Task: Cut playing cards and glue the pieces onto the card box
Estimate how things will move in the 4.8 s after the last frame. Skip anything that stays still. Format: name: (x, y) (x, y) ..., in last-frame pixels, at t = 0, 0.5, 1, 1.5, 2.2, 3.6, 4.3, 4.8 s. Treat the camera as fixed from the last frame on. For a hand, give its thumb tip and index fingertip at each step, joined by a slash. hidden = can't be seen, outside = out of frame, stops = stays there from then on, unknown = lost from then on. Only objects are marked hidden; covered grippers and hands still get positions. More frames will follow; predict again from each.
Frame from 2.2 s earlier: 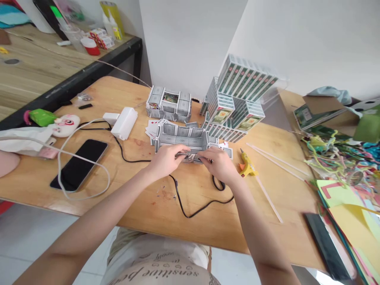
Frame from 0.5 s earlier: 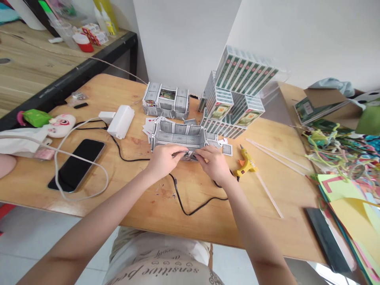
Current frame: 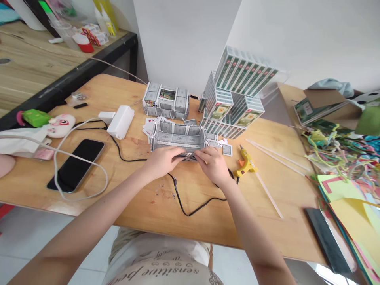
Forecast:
open playing-card box: (178, 139) (178, 139) (178, 139) (179, 138) (177, 138) (177, 137) (182, 140) (185, 146)
left hand: (183, 157)/(187, 154) (184, 158)/(181, 156) (181, 154)/(180, 156) (185, 158)/(179, 158) (193, 157)/(188, 157) (181, 157)/(181, 156) (182, 146)/(179, 147) (184, 143)/(188, 138)
right hand: (197, 156)/(193, 156) (202, 158)/(194, 156) (200, 157)/(191, 155) (200, 159)/(193, 157) (205, 160)/(195, 155) (199, 157)/(189, 156) (203, 143)/(194, 140) (201, 145)/(193, 137)

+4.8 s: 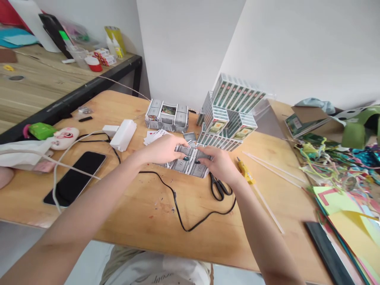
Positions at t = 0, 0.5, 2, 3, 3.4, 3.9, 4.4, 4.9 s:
left hand: (185, 156)/(188, 151) (187, 141)/(189, 144) (196, 128)/(200, 128) (199, 131)/(200, 143) (196, 137)/(198, 146) (198, 138)/(201, 146) (198, 139)/(192, 149) (194, 140)/(184, 151)
right hand: (201, 158)/(193, 150) (202, 153)/(196, 144) (209, 132)/(211, 127) (213, 132)/(214, 130) stops

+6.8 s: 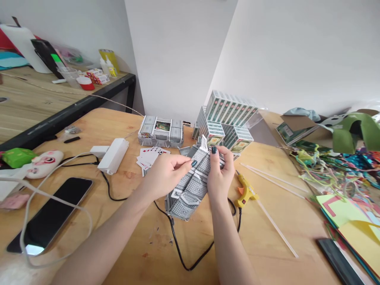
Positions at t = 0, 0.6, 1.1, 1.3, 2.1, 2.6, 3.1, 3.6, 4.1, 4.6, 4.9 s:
open playing-card box: (189, 184) (164, 185) (167, 185) (167, 186) (170, 177) stops
left hand: (193, 165)/(182, 178) (194, 181)/(192, 188) (198, 187)/(196, 191) (194, 198)/(191, 197) (177, 199)/(177, 200) stops
right hand: (216, 152)/(213, 151) (207, 177)/(201, 167) (209, 181)/(205, 169) (209, 180)/(214, 168) (201, 187)/(197, 189) (204, 189)/(198, 193) (202, 191)/(192, 195) (202, 187)/(194, 191) (196, 192)/(193, 195) stops

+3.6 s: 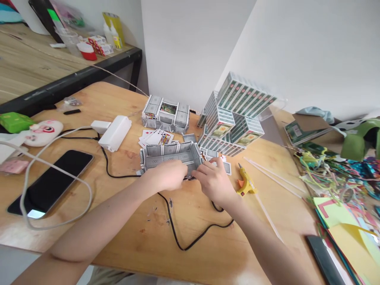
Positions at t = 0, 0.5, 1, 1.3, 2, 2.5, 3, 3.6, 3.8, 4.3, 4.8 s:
left hand: (177, 183)/(177, 185) (177, 183)/(177, 185) (178, 184)/(176, 184) (178, 182)/(177, 185) (189, 178)/(183, 182) (188, 179)/(184, 182) (188, 178)/(185, 183) (189, 178)/(184, 181) stops
right hand: (203, 175)/(194, 178) (197, 178)/(194, 181) (198, 176)/(195, 182) (196, 178)/(195, 184) (205, 175)/(194, 178) (205, 175)/(194, 179) (201, 178)/(193, 180) (199, 173)/(193, 177) (199, 172)/(193, 176) (200, 170)/(195, 175) (203, 173)/(196, 178)

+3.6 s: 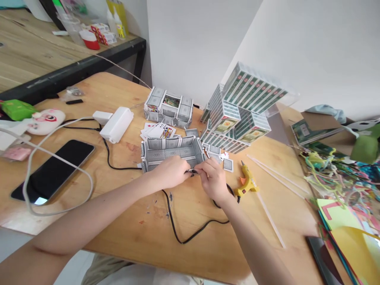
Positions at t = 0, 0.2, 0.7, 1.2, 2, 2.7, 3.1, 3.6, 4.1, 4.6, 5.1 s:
small cut card piece: (192, 170) (192, 170) (192, 171) (192, 170) (192, 173) (193, 172) (192, 173) (192, 173) (194, 176) (196, 180) (218, 184)
left hand: (190, 173)/(185, 176) (190, 172)/(185, 176) (188, 173)/(184, 176) (188, 174)/(184, 176) (188, 176)/(184, 178) (190, 174)/(185, 178) (190, 175)/(185, 179) (189, 174)/(184, 180) (189, 177)/(185, 180) (186, 179)/(185, 183) (187, 177)/(183, 181)
right hand: (200, 168)/(194, 172) (201, 167)/(194, 172) (202, 165)/(196, 171) (204, 168)/(197, 173) (202, 171)/(198, 176) (202, 171)/(198, 176) (207, 173)/(201, 178) (205, 176)/(200, 182) (201, 183)/(192, 180) (202, 183)/(197, 185) (222, 188)/(210, 180)

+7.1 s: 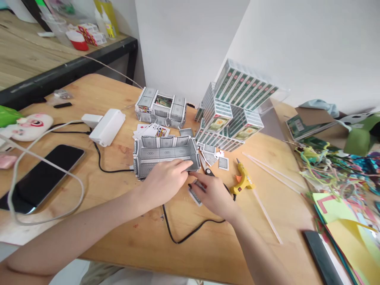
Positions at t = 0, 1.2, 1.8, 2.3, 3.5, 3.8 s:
small cut card piece: (195, 196) (188, 173) (189, 173) (188, 173) (184, 172) (184, 172)
right hand: (196, 184)/(190, 176) (197, 169)/(190, 169) (195, 169)/(190, 170) (195, 170)/(189, 171) (191, 171)/(184, 174) (194, 172)/(182, 173)

